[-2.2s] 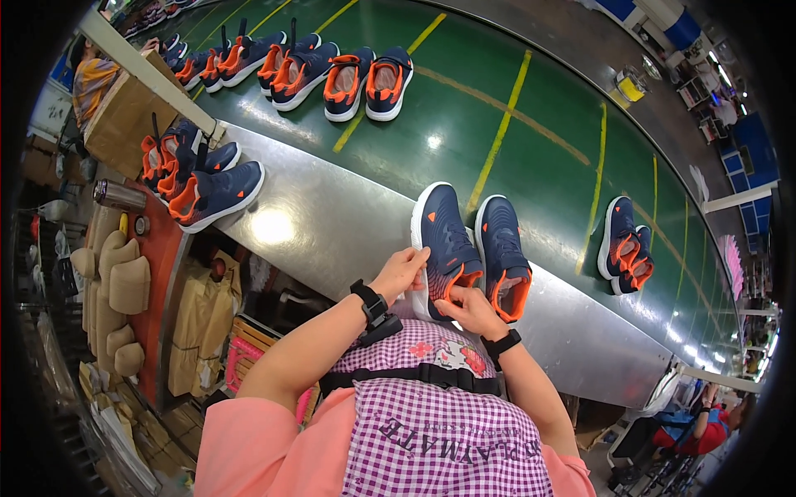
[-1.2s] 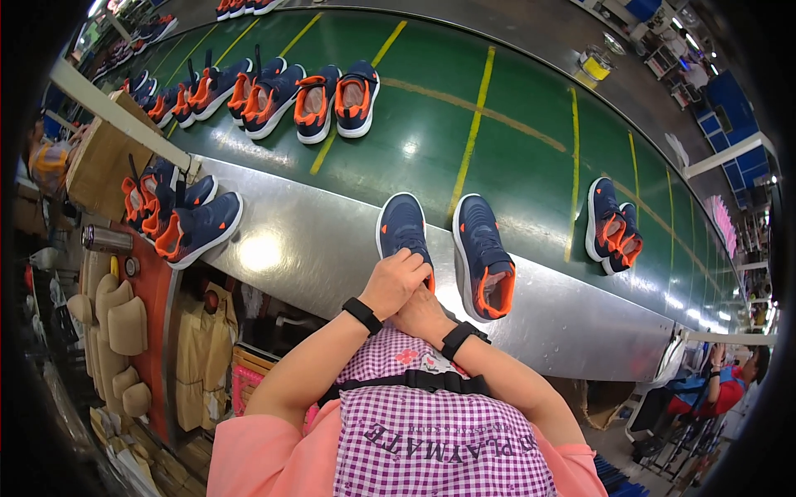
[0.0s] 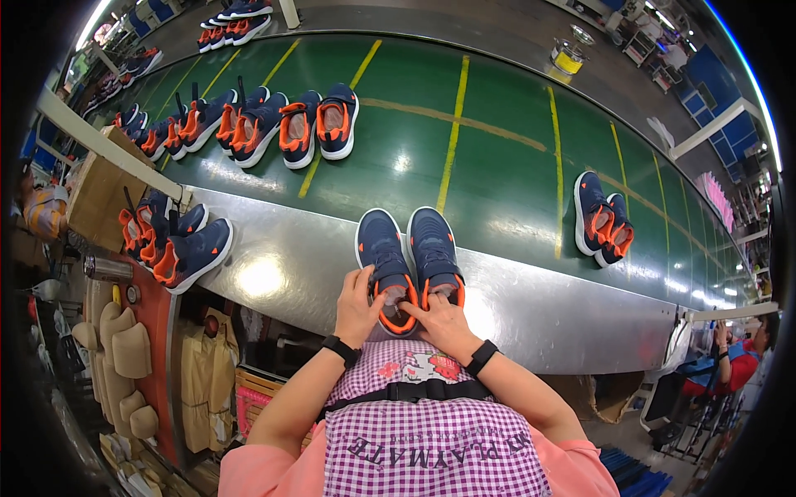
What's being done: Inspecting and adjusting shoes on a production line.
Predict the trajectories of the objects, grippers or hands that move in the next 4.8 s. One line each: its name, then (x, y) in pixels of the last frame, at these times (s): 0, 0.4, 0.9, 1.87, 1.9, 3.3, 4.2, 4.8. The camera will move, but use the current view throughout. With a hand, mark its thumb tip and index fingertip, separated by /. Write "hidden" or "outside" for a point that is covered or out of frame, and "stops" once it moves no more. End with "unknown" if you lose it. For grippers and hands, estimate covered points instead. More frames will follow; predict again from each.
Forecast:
navy and orange sneaker, left foot: (387, 270) (385, 267) (496, 183) stops
navy and orange sneaker, right foot: (435, 261) (432, 258) (537, 187) (527, 197) stops
navy and orange sneaker, left foot: (300, 129) (300, 129) (300, 129) (298, 152) (299, 158) (290, 256) stops
navy and orange sneaker, right foot: (337, 121) (337, 121) (337, 121) (334, 139) (337, 143) (370, 268) (362, 265) (362, 264)
left hand: (384, 295)/(376, 270) (383, 293)/(373, 275) (349, 304)/(328, 281) (340, 176)/(330, 160) (341, 179)/(331, 163) (385, 296)/(389, 287) (365, 298)/(374, 285) (362, 294)/(372, 279)
right hand: (419, 330)/(406, 304) (411, 336)/(412, 310) (498, 234)/(511, 215) (438, 346)/(438, 338) (437, 345)/(438, 337) (386, 307)/(400, 278) (411, 262)/(403, 290) (383, 247)/(386, 264)

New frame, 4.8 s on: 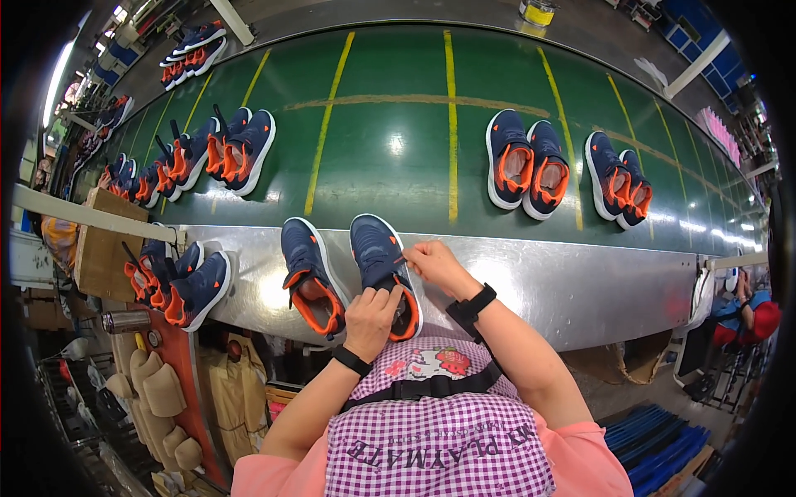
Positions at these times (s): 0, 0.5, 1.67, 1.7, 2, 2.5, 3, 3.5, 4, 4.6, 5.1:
navy and orange sneaker, left foot: (312, 277) (312, 277) (312, 277) (312, 277) (312, 277) (294, 276) (332, 276) (331, 278) (326, 280) (337, 280) (341, 279)
navy and orange sneaker, right foot: (384, 272) (382, 272) (372, 274) (373, 274) (371, 268) (385, 268) (417, 268) stops
left hand: (390, 304)/(398, 287) (389, 304)/(393, 289) (369, 305)/(362, 278) (369, 305)/(362, 278) (379, 298)/(382, 283) (310, 297)/(287, 282) (335, 304)/(316, 288) (303, 277)/(304, 265) (325, 286)/(314, 260) (326, 308)/(325, 295) (342, 302)/(345, 287)
right hand: (404, 250)/(410, 268) (411, 271)/(415, 286) (399, 304)/(399, 281) (398, 304)/(398, 281) (389, 297)/(392, 261) (407, 286)/(407, 254) (422, 298)/(413, 267) (354, 332)/(363, 318) (344, 277)/(344, 258) (363, 266)/(366, 260) (374, 268)/(376, 265)

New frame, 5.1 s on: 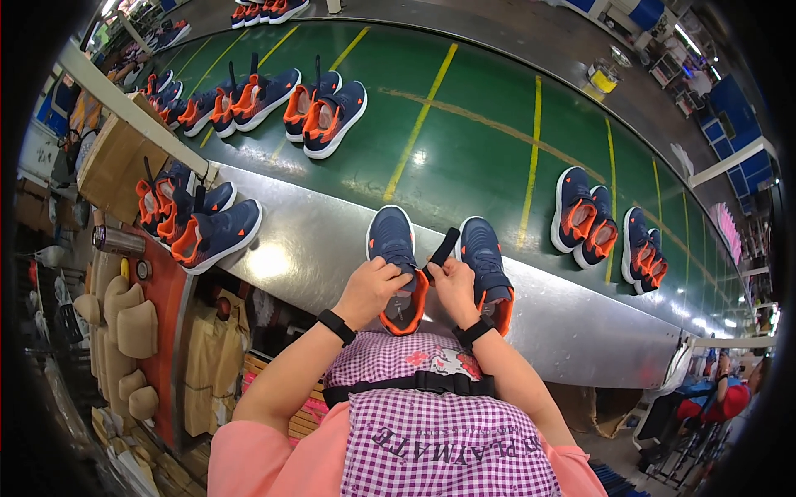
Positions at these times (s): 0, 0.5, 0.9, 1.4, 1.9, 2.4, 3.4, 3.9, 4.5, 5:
navy and orange sneaker, left foot: (397, 268) (392, 267) (394, 268) (395, 265) (398, 264) (397, 264) (385, 266) (399, 260) (405, 259) (470, 160)
navy and orange sneaker, right foot: (485, 275) (485, 275) (485, 275) (485, 275) (485, 275) (485, 275) (485, 275) (462, 270) (455, 259) (508, 171)
left hand: (398, 290)/(409, 276) (407, 302)/(411, 290) (367, 251)/(366, 258) (378, 261)/(382, 280) (381, 279)/(382, 296) (390, 287)/(381, 300) (379, 294)/(374, 268) (387, 285)/(382, 261) (395, 284)/(383, 260) (364, 272)/(357, 258)
right hand: (432, 266)/(432, 265) (424, 279)/(422, 264) (386, 312)/(392, 310) (393, 313)/(404, 316) (394, 311)/(405, 314) (392, 311)/(402, 313) (429, 315)/(430, 306) (430, 329)/(420, 296) (420, 326)/(425, 304) (486, 211)/(486, 187)

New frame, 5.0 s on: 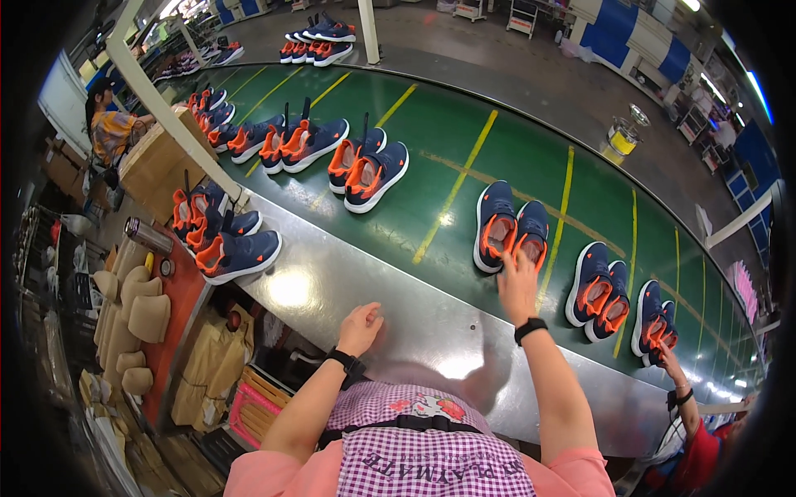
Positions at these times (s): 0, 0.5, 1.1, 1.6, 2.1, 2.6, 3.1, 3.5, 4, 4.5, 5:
navy and orange sneaker, left foot: (353, 160) (353, 160) (337, 197) (338, 270) stops
navy and orange sneaker, right foot: (376, 176) (376, 176) (381, 204) (387, 277) (433, 331) (429, 323) (426, 326) (427, 323) (424, 320) stops
left hand: (380, 320)/(376, 306) (360, 228)/(364, 199) (377, 237)/(371, 215) (391, 334)/(384, 324) (423, 382)/(419, 368) (439, 373)/(436, 369) (426, 346)/(434, 332) (428, 350)/(434, 342) (414, 348)/(422, 338) (414, 344)/(422, 334) (410, 344)/(422, 329)
right hand: (503, 277)/(506, 254) (453, 388)/(460, 373) (449, 400)/(449, 393) (454, 362)/(455, 354) (442, 340)/(444, 360) (415, 310)/(422, 326) (433, 369)/(462, 335) (431, 354)/(448, 333) (420, 348)/(440, 331) (436, 342)/(444, 325) (431, 303)/(430, 303)

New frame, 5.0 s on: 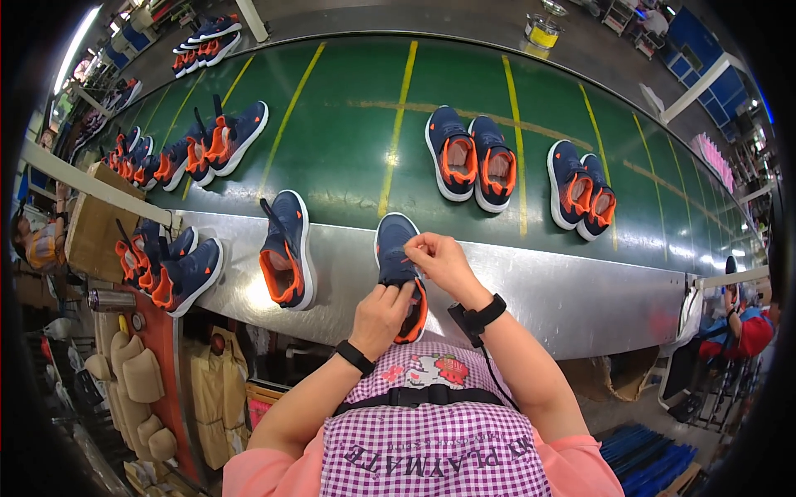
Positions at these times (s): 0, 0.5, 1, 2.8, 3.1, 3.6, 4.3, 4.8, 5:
navy and orange sneaker, left foot: (286, 250) (286, 250) (286, 250) (292, 261) (316, 268) (319, 261) (335, 273) (346, 270) (336, 266)
navy and orange sneaker, right foot: (400, 273) (398, 270) (392, 272) (421, 270) stops
left hand: (403, 303)/(409, 282) (409, 305)/(417, 288) (400, 309)/(408, 291) (288, 281)/(277, 257) (330, 287)/(302, 263) (346, 279)/(348, 264) (321, 229)/(300, 205) (322, 249)/(328, 255) (359, 297)/(365, 280)
right hand: (409, 251)/(408, 251) (421, 253)/(419, 248) (427, 274)/(423, 268) (450, 289)/(449, 273) (460, 274)/(459, 251) (342, 329)/(335, 314) (349, 339)/(364, 323) (364, 329)/(373, 317) (357, 328)/(365, 316)

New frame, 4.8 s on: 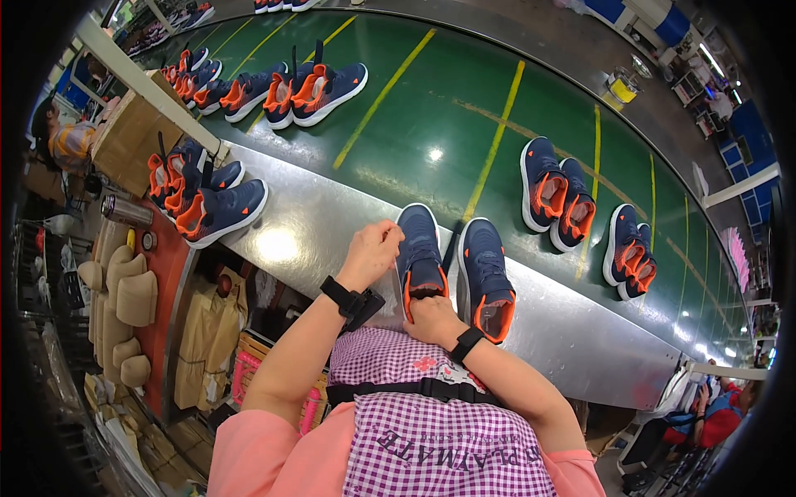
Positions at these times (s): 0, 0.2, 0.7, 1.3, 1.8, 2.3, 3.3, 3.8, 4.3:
navy and orange sneaker, left foot: (422, 262) (420, 258) (417, 255) (420, 263) (423, 260) (424, 258) (420, 263) (409, 259) (408, 254)
left hand: (401, 234)/(403, 241) (423, 292)/(434, 277) (426, 295)/(428, 282) (426, 242)/(423, 241) (417, 255)/(419, 261) (417, 270)/(409, 284) (416, 279)/(405, 292) (387, 257)/(386, 260) (411, 284)/(414, 280)
right hand: (407, 323)/(417, 313) (401, 320)/(411, 310) (398, 319)/(400, 303) (404, 316)/(414, 295) (415, 315)/(422, 302) (417, 313)/(424, 302) (413, 313)/(418, 305) (392, 311)/(401, 288) (387, 309)/(389, 293)

